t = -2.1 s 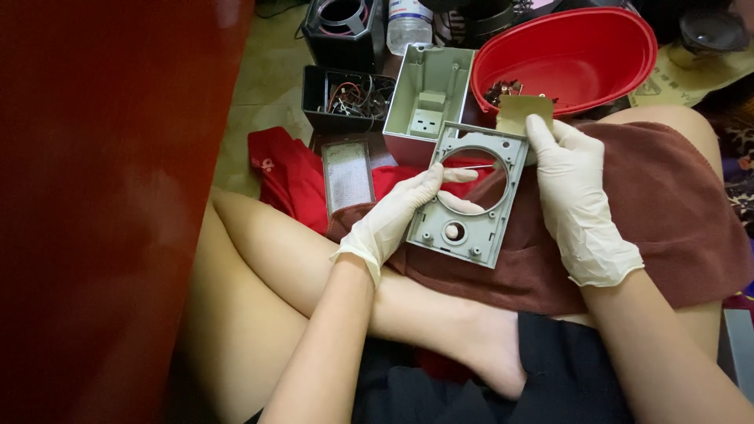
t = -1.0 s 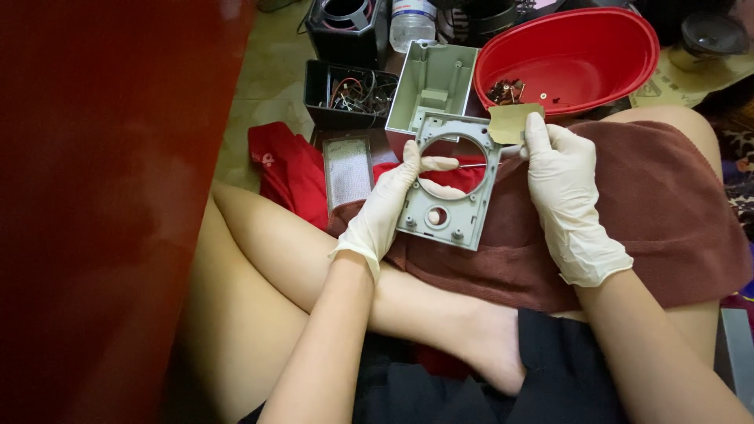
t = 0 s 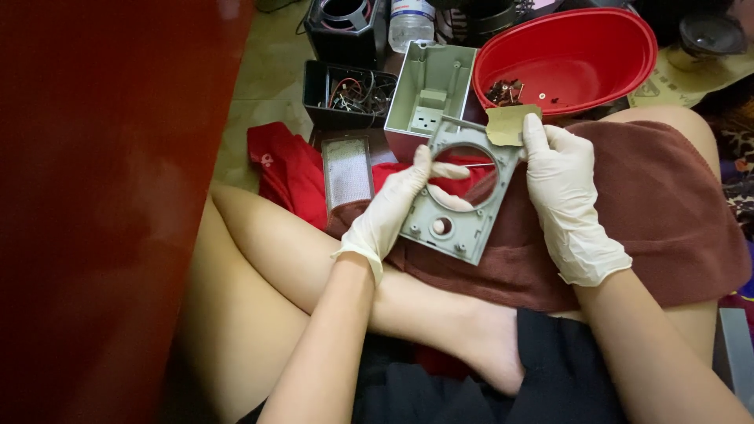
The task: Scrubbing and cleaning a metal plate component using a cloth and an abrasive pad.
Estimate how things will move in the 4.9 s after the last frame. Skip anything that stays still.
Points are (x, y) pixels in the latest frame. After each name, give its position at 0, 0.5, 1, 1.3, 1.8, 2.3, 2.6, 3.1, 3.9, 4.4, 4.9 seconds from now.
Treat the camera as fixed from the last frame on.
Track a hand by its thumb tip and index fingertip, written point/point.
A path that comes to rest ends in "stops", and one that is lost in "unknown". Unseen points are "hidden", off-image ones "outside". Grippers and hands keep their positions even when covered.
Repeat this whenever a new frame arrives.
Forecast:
grey speaker faceplate: (458, 191) (448, 180) (458, 192) (455, 187) (453, 187) (449, 182) (443, 181) (454, 188) (442, 177) (454, 188) (445, 181)

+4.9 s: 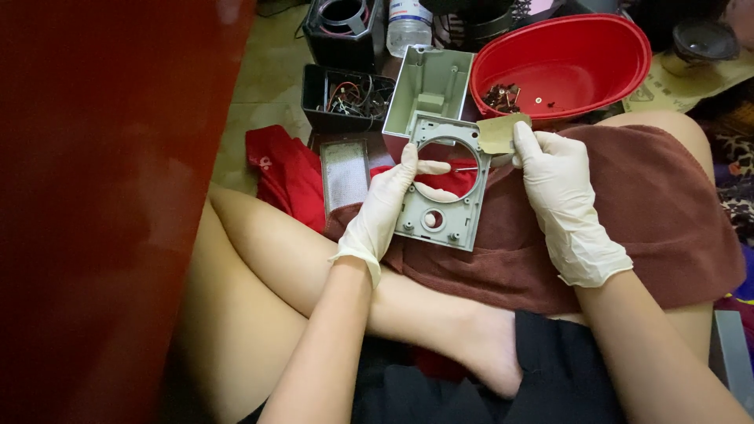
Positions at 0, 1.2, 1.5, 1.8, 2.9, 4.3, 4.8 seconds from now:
grey speaker faceplate: (443, 184) (450, 190) (451, 192) (453, 192) (452, 192) (448, 189) (454, 196)
tan abrasive pad: (502, 133) (498, 133) (498, 131) (499, 132) (486, 131) (493, 130) (492, 130)
left hand: (414, 147)/(450, 165) (424, 151)/(456, 173) (425, 150)/(459, 171) (430, 154)/(458, 173) (424, 150)/(458, 168) (419, 151)/(455, 171) (430, 156)/(460, 175)
right hand: (516, 125)/(512, 161) (510, 123)/(508, 160) (508, 123)/(508, 159) (507, 123)/(508, 160) (488, 133)/(504, 154) (493, 130)/(504, 127) (492, 130)/(504, 126)

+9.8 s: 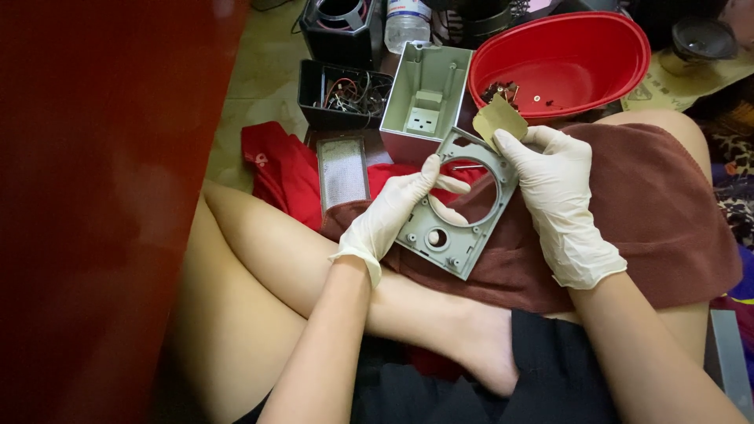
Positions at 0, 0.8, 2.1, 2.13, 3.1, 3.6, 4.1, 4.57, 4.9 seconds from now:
tan abrasive pad: (498, 122) (500, 122) (497, 124) (497, 124) (499, 126) (482, 132) (483, 132) (476, 135) (471, 140)
left hand: (436, 160)/(463, 186) (430, 156)/(459, 181) (431, 155)/(459, 183) (428, 153)/(458, 182) (431, 158)/(464, 188) (438, 160)/(463, 193) (435, 159)/(461, 192) (427, 153)/(458, 187) (421, 150)/(457, 190)
right hand: (489, 133)/(505, 135) (489, 134)/(504, 136) (488, 137)/(502, 138) (488, 136)/(503, 138) (489, 136)/(506, 136) (480, 144)/(497, 139) (483, 145)/(502, 137) (479, 148)/(491, 134) (472, 151)/(482, 142)

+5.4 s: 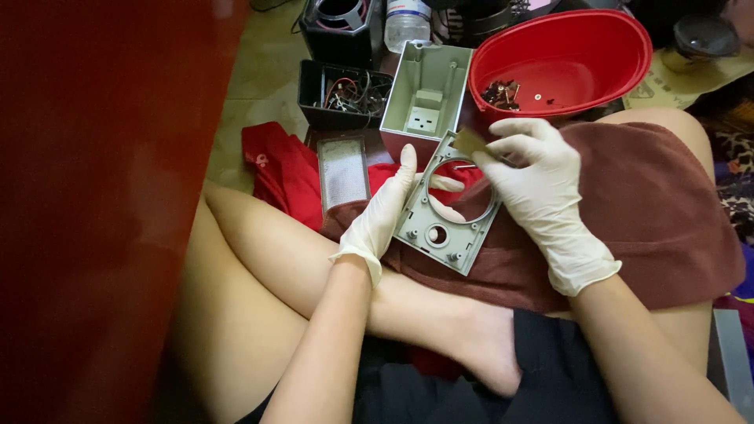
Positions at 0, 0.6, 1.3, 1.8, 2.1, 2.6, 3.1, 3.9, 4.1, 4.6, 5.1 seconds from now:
grey speaker faceplate: (454, 201) (453, 202) (453, 202) (453, 202) (453, 202) (454, 202) (454, 202) (453, 197) (439, 177) (438, 180) (433, 175)
tan abrasive pad: (474, 146) (489, 129) (477, 151) (483, 139) (483, 144) (482, 147) (482, 152) (484, 167) (506, 142) (505, 141) (513, 128)
left hand: (405, 149)/(457, 184) (413, 151)/(459, 184) (424, 151)/(460, 184) (431, 153)/(457, 184) (421, 154)/(460, 184) (425, 152)/(461, 185) (423, 153)/(459, 184) (421, 150)/(457, 179) (399, 139)/(442, 161) (400, 139)/(437, 159) (387, 138)/(431, 156)
right hand: (477, 156)/(489, 151) (486, 141)/(491, 143) (474, 151)/(486, 163) (479, 145)/(490, 156) (477, 148)/(486, 156) (473, 153)/(488, 151) (474, 159)/(481, 155) (477, 173)/(487, 170) (495, 149)/(505, 150) (495, 145)/(509, 156) (504, 133)/(516, 141)

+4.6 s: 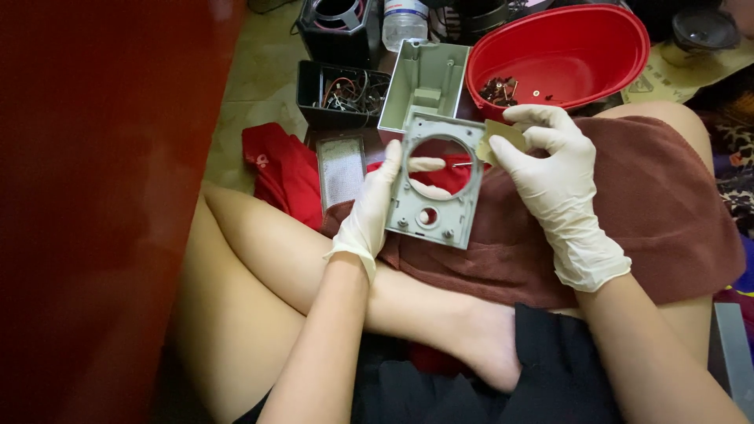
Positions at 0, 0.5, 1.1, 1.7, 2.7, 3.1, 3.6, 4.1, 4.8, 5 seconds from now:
grey speaker faceplate: (436, 180) (431, 175) (444, 176) (452, 199) (433, 201) (441, 210) (458, 246) (443, 214) (446, 216) (451, 224)
tan abrasive pad: (502, 141) (509, 128) (531, 120) (512, 113) (483, 139) (486, 147) (493, 185) (496, 172) stops
left hand: (397, 140)/(435, 160) (385, 140)/(429, 157) (412, 136)/(441, 160) (446, 152)/(451, 177) (413, 164)/(435, 185) (412, 170)/(442, 192) (452, 201)/(456, 219) (421, 175)/(442, 195) (422, 174)/(442, 192) (429, 179)/(447, 196)
right hand: (492, 145)/(505, 156) (501, 133)/(512, 141) (526, 121)/(555, 117) (531, 107)/(532, 79) (489, 133)/(494, 132) (491, 135)/(500, 127) (492, 172)/(490, 146) (498, 162)/(495, 144) stops

